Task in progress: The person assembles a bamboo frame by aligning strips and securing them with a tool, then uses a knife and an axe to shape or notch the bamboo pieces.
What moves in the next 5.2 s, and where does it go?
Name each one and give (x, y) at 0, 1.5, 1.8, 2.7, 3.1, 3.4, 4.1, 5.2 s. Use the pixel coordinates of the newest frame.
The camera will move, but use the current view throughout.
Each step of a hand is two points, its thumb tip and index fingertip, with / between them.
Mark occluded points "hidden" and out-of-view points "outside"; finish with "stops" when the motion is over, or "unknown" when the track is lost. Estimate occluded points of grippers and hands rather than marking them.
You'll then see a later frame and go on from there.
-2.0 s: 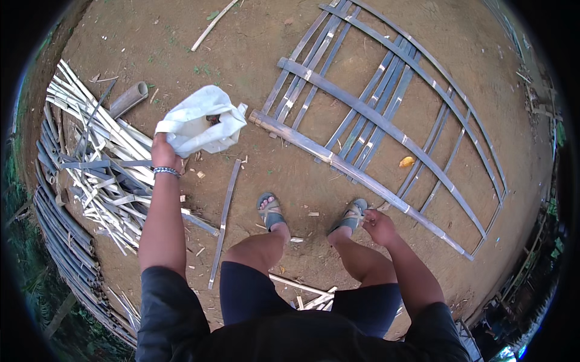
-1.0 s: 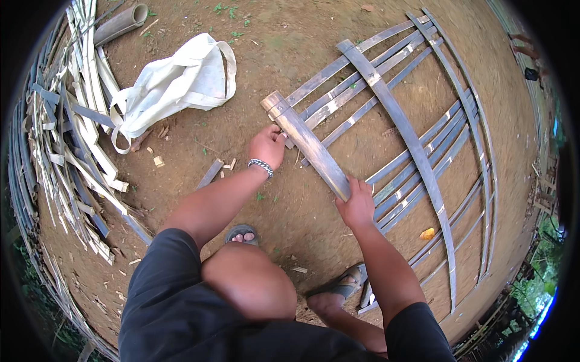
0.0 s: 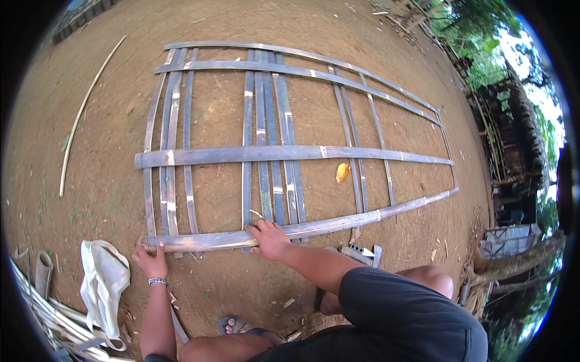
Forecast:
thick half-round bamboo pole: (313, 229) (354, 218) (361, 218) (342, 224) (336, 229) (333, 227) (322, 229) (318, 229)
left hand: (160, 245)/(138, 241) (93, 217)/(104, 222) (117, 219)/(125, 222) (111, 218)/(119, 223) (147, 232)/(149, 235) (150, 240)/(147, 239) (147, 242)/(142, 240) (156, 239)/(144, 237)
right hand: (255, 250)/(249, 226) (391, 203)/(388, 207) (398, 203)/(397, 206) (375, 210)/(375, 217) (376, 222)/(377, 223) (367, 231)/(369, 211) (363, 227)/(361, 213) (359, 227)/(361, 212)

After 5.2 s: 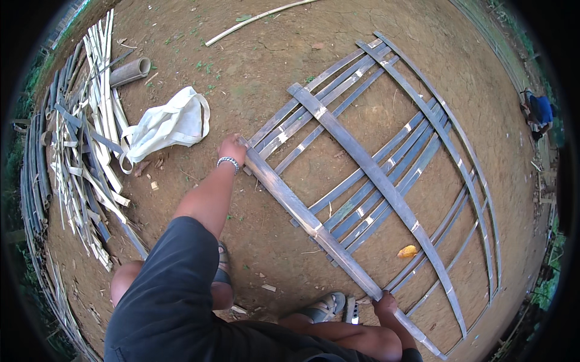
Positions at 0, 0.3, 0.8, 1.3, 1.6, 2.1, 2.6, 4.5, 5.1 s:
thick half-round bamboo pole: (353, 269) (352, 267) (351, 265) (354, 271) (353, 271) (355, 273) (353, 273) (348, 270) (335, 266)
wide flat bamboo slat: (408, 217) (408, 217) (408, 217) (408, 217) (408, 217) (408, 217) (408, 217) (408, 217) (389, 207)
left hand: (245, 146)/(238, 135) (249, 162)/(230, 153) (263, 171)/(243, 174) (268, 171)/(261, 175) (260, 165)/(253, 170) (255, 158)/(252, 162) (251, 151)/(248, 161) (285, 221)/(272, 183) (265, 208)/(256, 177)
right hand: (371, 302)/(384, 294) (370, 300)/(382, 292) (367, 300)/(381, 287) (370, 298)/(380, 288) (369, 299)/(379, 288) (365, 299)/(377, 288) (364, 296)/(376, 286) (412, 267)/(426, 266) (425, 252)/(434, 255)

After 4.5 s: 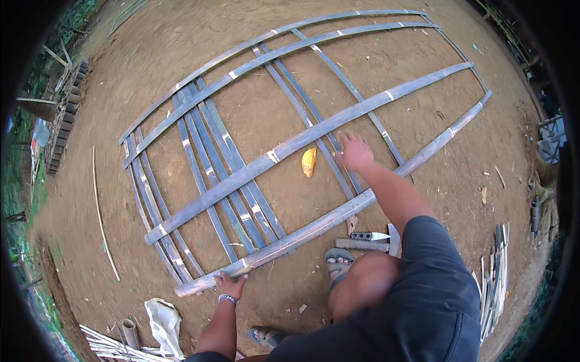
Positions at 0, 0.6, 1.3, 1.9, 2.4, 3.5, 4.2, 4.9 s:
thick half-round bamboo pole: (317, 228) (318, 233) (336, 218) (336, 218) (336, 218) (336, 218) (336, 218) (312, 232)
left hand: (247, 276)/(219, 273) (238, 284)/(216, 280) (267, 227)/(252, 225) (265, 190)/(239, 176) (267, 199)/(247, 176) (277, 194)/(251, 172) (276, 187)/(249, 168) (228, 261)/(227, 280)
right hand: (335, 154)/(342, 132) (327, 131)/(337, 114) (335, 145)/(338, 123) (334, 146)/(342, 117) (337, 137)/(348, 112) unknown

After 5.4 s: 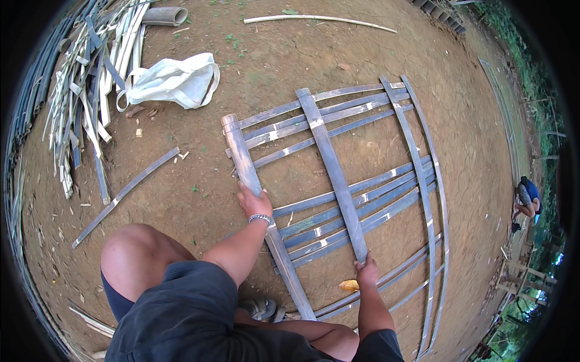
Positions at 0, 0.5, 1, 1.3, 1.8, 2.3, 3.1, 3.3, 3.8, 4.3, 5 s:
thick half-round bamboo pole: (298, 293) (300, 296) (299, 296) (300, 296) (297, 294) (299, 292) (295, 293) (296, 293) (287, 290) (281, 284) (315, 319)
wide flat bamboo slat: (361, 252) (361, 254) (361, 254) (358, 251) (358, 250) (357, 251) (354, 251) (355, 251) (353, 251) (354, 251) (362, 267)
left hand: (264, 192)/(238, 184) (261, 189)/(235, 181) (258, 184)/(233, 176) (259, 183)/(233, 175) (258, 184)/(233, 176) (256, 182)/(231, 173) (252, 181)/(227, 172) (253, 180)/(228, 171) (247, 175)/(221, 167) (244, 169)/(221, 163) (337, 255)/(363, 245)
right hand: (355, 264)/(370, 251) (355, 263)/(370, 250) (354, 262)/(368, 249) (353, 260)/(367, 247) (352, 260)/(366, 247) (350, 259)/(364, 247) (346, 257)/(361, 246) (348, 258)/(363, 247) (346, 257)/(360, 246) (346, 252)/(362, 242) (346, 307)/(363, 302)

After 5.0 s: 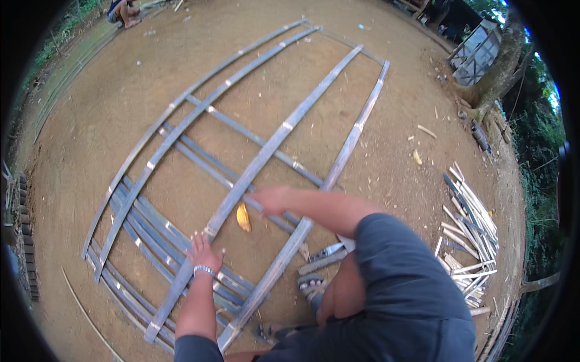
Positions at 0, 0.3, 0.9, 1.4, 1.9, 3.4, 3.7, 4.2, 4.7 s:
wide flat bamboo slat: (220, 215) (215, 223) (213, 224) (212, 224) (209, 225) (211, 227) (214, 225) (212, 228) (210, 232)
axe with wooden handle: (330, 260) (330, 260) (330, 260) (325, 259) (324, 258) (356, 186) stops
knife with black handle: (326, 252) (326, 252) (326, 252) (326, 252) (326, 252) (317, 260) (361, 214) (454, 187) (324, 127)
right hand: (262, 216)/(250, 196) (354, 216)/(358, 202) (336, 277)/(334, 257) (327, 273)/(332, 253) (325, 265)/(330, 255) (321, 260)/(317, 258) (364, 225)/(361, 209) (469, 189)/(474, 185) (326, 142)/(323, 137)

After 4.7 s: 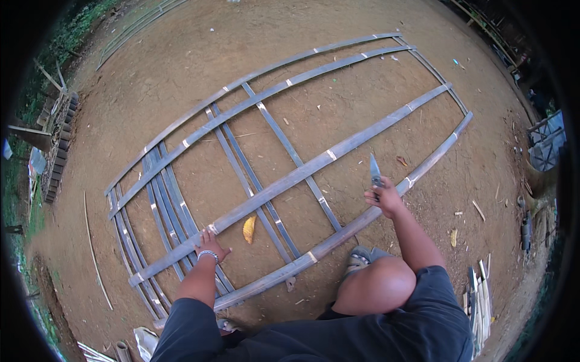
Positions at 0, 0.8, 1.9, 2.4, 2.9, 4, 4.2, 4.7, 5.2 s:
wide flat bamboo slat: (224, 223) (239, 215) hidden (244, 213) hidden hidden hidden hidden hidden
knife with black handle: (375, 176) (326, 154) (332, 172) (330, 173) (325, 173) (319, 170) stops
left hand: (231, 251)/(209, 232) (290, 232)/(263, 217) unknown
right hand: (374, 188)/(374, 180) (325, 160)/(334, 153) (336, 180)/(338, 177) (339, 181)/(332, 168) (335, 175)/(329, 168) (332, 168)/(325, 167) stops

